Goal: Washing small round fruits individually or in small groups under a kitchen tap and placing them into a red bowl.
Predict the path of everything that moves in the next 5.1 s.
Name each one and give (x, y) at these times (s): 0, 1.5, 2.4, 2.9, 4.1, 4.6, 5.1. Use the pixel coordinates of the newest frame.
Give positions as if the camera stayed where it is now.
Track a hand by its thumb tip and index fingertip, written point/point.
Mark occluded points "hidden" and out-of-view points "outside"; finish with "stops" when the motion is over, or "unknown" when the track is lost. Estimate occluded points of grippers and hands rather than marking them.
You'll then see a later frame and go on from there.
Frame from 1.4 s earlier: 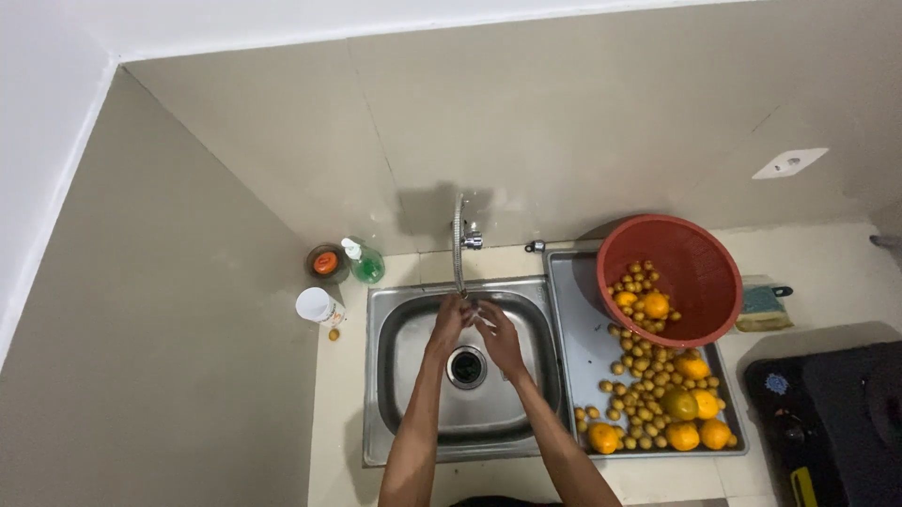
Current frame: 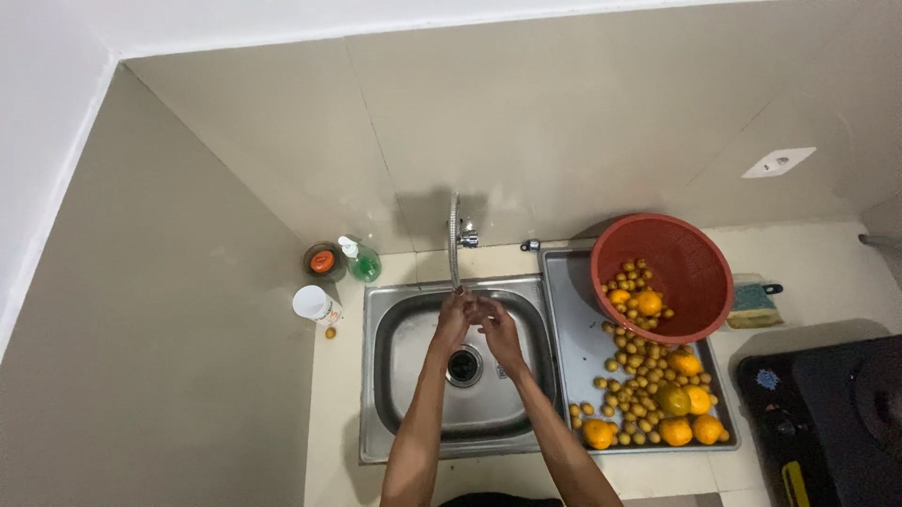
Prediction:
left hand: (467, 287)/(473, 297) (460, 301)/(467, 299) (458, 292)/(462, 289) (458, 293)/(470, 300) (458, 294)/(465, 312) (439, 298)/(457, 323) (433, 298)/(455, 318)
right hand: (481, 313)/(478, 296) (456, 292)/(450, 298) (457, 293)/(447, 298) (467, 294)/(460, 295) (458, 293)/(453, 296) (446, 297)/(444, 299) (448, 297)/(448, 298)

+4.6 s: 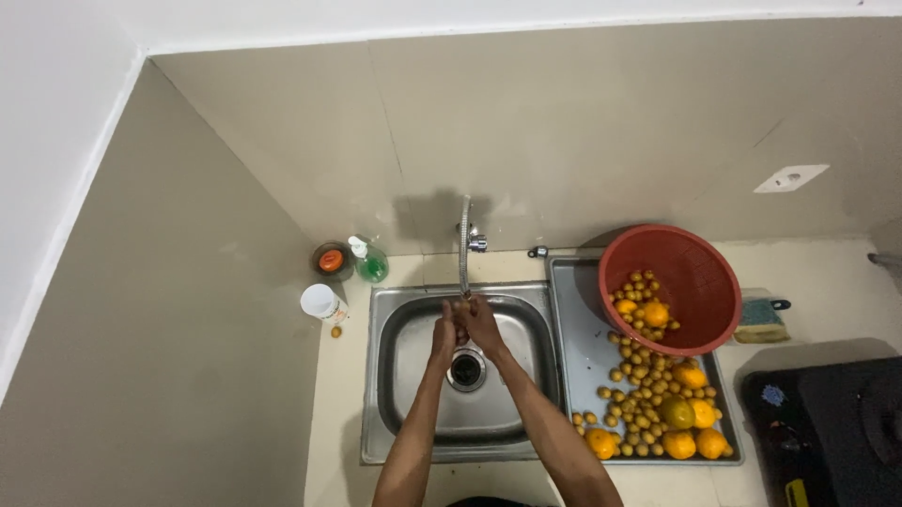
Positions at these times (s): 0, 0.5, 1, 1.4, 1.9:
small round yellow-brown fruit: hidden hidden (473, 313) (541, 314) (652, 297)
left hand: (445, 302)/(462, 327) (439, 301)/(461, 322) (469, 306)/(471, 315) (505, 324)/(498, 333) (526, 358)/(518, 367)
right hand: (453, 301)/(451, 303) (455, 301)/(455, 302) (466, 311)/(465, 304) (533, 320)/(539, 314) (661, 302)/(664, 293)

